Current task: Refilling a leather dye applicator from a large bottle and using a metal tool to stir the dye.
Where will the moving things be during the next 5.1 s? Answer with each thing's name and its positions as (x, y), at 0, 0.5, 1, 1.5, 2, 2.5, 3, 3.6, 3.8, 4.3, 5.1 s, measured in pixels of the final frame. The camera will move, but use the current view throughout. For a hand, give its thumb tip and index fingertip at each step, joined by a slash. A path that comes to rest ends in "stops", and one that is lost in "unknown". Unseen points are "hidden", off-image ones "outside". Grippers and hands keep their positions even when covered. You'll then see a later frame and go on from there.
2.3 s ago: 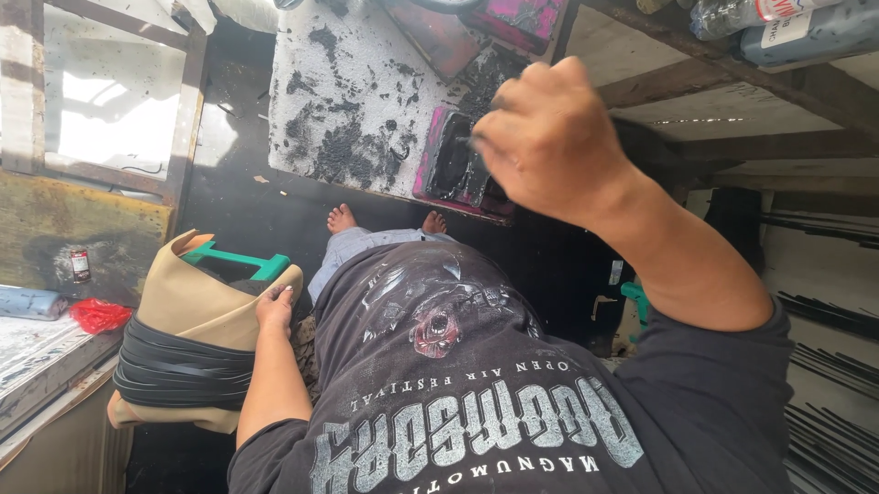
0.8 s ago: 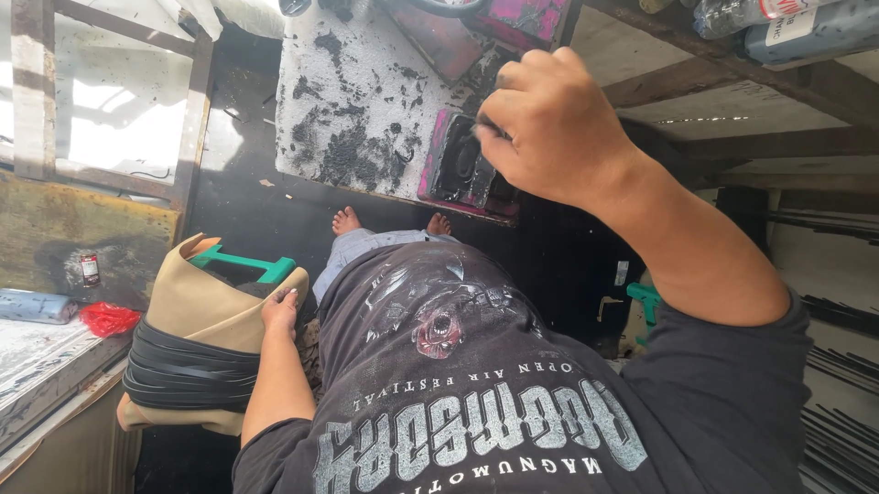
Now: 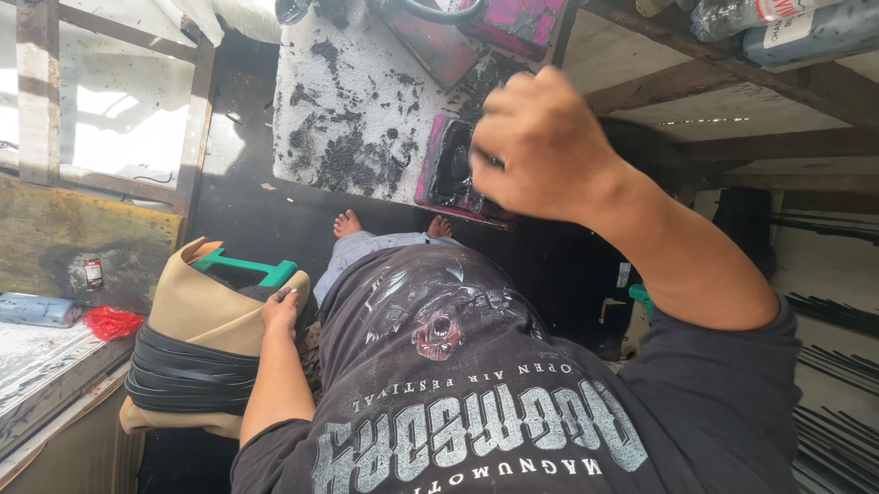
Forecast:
thin metal stirring tool: (486, 158) (485, 174) (488, 171) (484, 165) hidden hidden hidden (467, 163) (469, 164) (473, 165) (481, 167)
right hand: (478, 147)/(509, 156) (468, 159)/(489, 164) (474, 160)/(491, 162) (471, 153)/(489, 154) (468, 145)/(481, 153) (457, 139)/(480, 142) (458, 144)/(482, 144) (465, 153)/(492, 151) (472, 135)/(499, 141) (467, 137)/(484, 135) (477, 148)/(505, 156)

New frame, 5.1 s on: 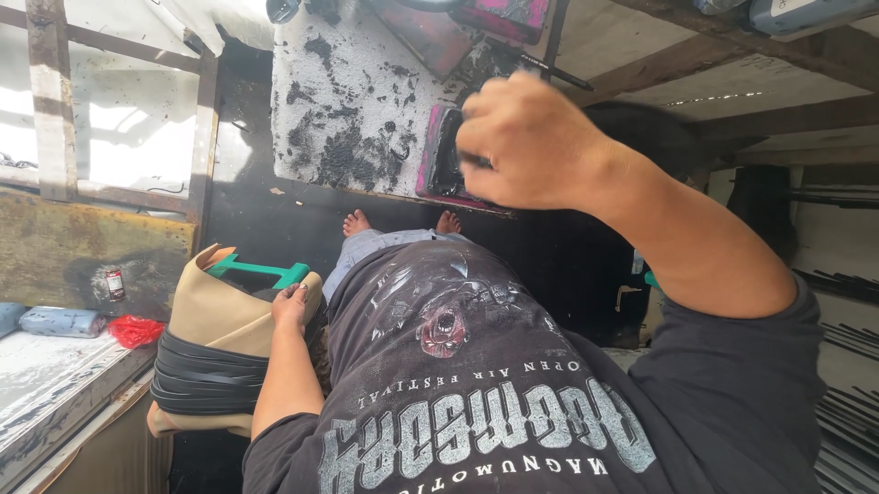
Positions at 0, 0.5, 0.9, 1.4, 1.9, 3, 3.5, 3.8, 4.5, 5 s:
thin metal stirring tool: (472, 159) (474, 167) (481, 134) (480, 130) (484, 154) (453, 185) (455, 133) (470, 137) hidden hidden
right hand: (468, 141)/(497, 147) (467, 151)/(491, 155) (467, 139)/(490, 143) (472, 127)/(493, 138) (464, 152)/(476, 157) (454, 166)/(480, 178) (459, 118)/(471, 123) (472, 124)/(498, 136) (461, 137)/(494, 147) (469, 130)/(499, 139)

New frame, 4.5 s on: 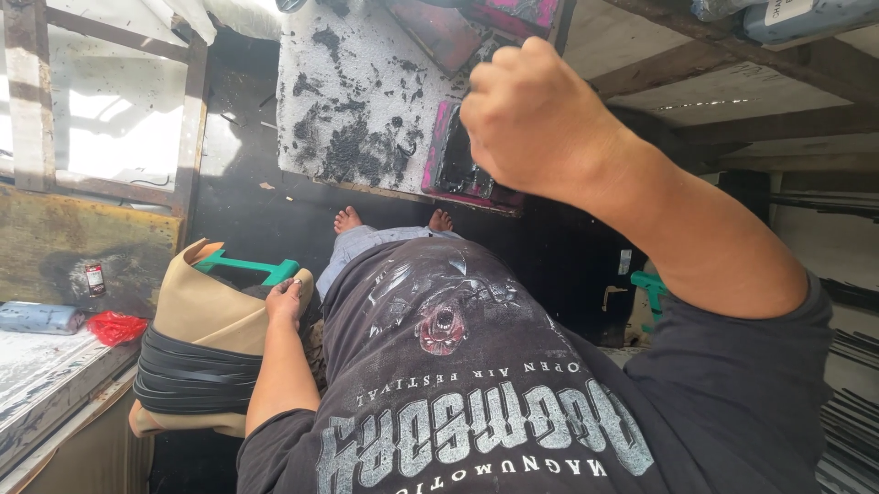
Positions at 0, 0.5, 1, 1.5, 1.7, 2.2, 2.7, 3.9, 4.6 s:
thin metal stirring tool: hidden hidden hidden (482, 124) (484, 145) (488, 156) (485, 179) (476, 174) (473, 163)
left hand: (298, 279)/(294, 279) (298, 280)/(294, 280) (297, 278)/(292, 277) (298, 282)/(295, 282) (292, 278)/(289, 278) (281, 266)/(277, 265) (272, 263)/(268, 262) (262, 254)/(254, 249) (260, 268)/(256, 267)
right hand: (469, 132)/(502, 142) (478, 124)/(508, 134) (486, 113)/(506, 125) (489, 122)/(522, 135) (511, 124)/(543, 159) (534, 140)/(550, 196) (521, 171)/(532, 207) (492, 204)/(492, 199) (543, 169)/(524, 223)

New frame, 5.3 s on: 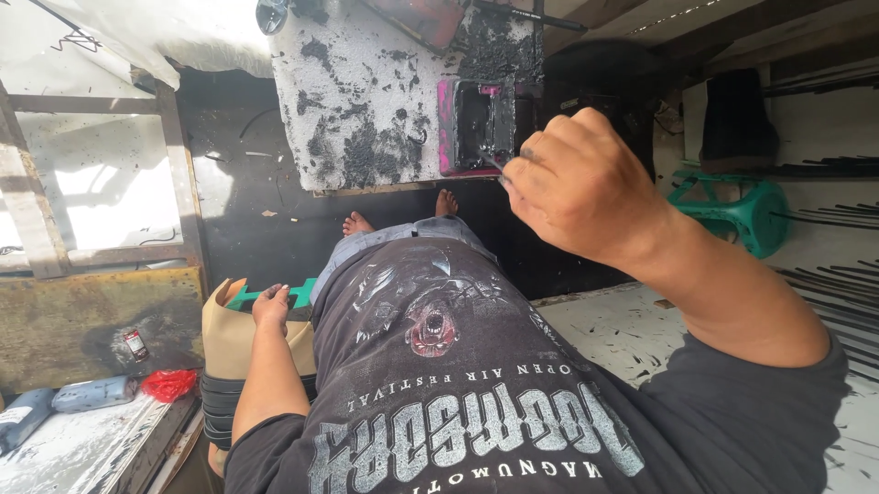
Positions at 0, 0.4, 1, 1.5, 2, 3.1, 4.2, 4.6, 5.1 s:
thin metal stirring tool: (499, 167) (505, 138) (508, 131) (515, 105) (529, 160) (515, 182) (495, 188) (507, 185) (518, 202)
left hand: (286, 284)/(282, 284) (286, 285)/(283, 285) (289, 289)/(284, 290) (288, 285)/(283, 285) (289, 293)/(283, 293) (288, 285)/(282, 285) (281, 279)/(269, 277) (282, 272)/(271, 269) (286, 272)/(274, 270)
right hand: (522, 159)/(546, 190) (523, 134)/(541, 154) (507, 124)/(534, 136) (505, 111)/(527, 113) (528, 146)/(549, 161) (523, 199)/(532, 196) (497, 209)/(496, 204) (514, 196)/(509, 194) (533, 213)/(527, 214)

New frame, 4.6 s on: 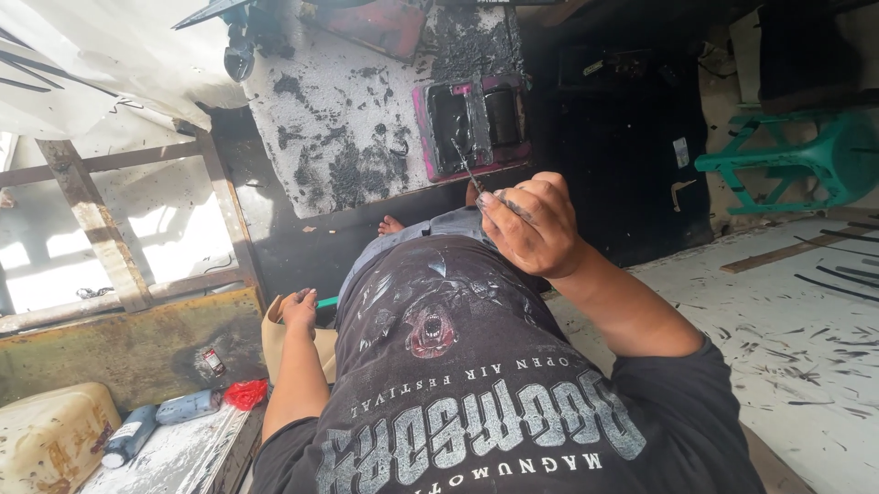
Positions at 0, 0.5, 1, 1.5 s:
thin metal stirring tool: (479, 187) (492, 204) (503, 194) (511, 48)
left hand: (318, 286)/(309, 285) (321, 286)/(311, 285) (321, 289)/(311, 288) (300, 291)/(292, 290)
right hand: (489, 197)/(483, 196) (509, 212)/(503, 215) (521, 205)/(520, 206) (545, 47)/(537, 39)

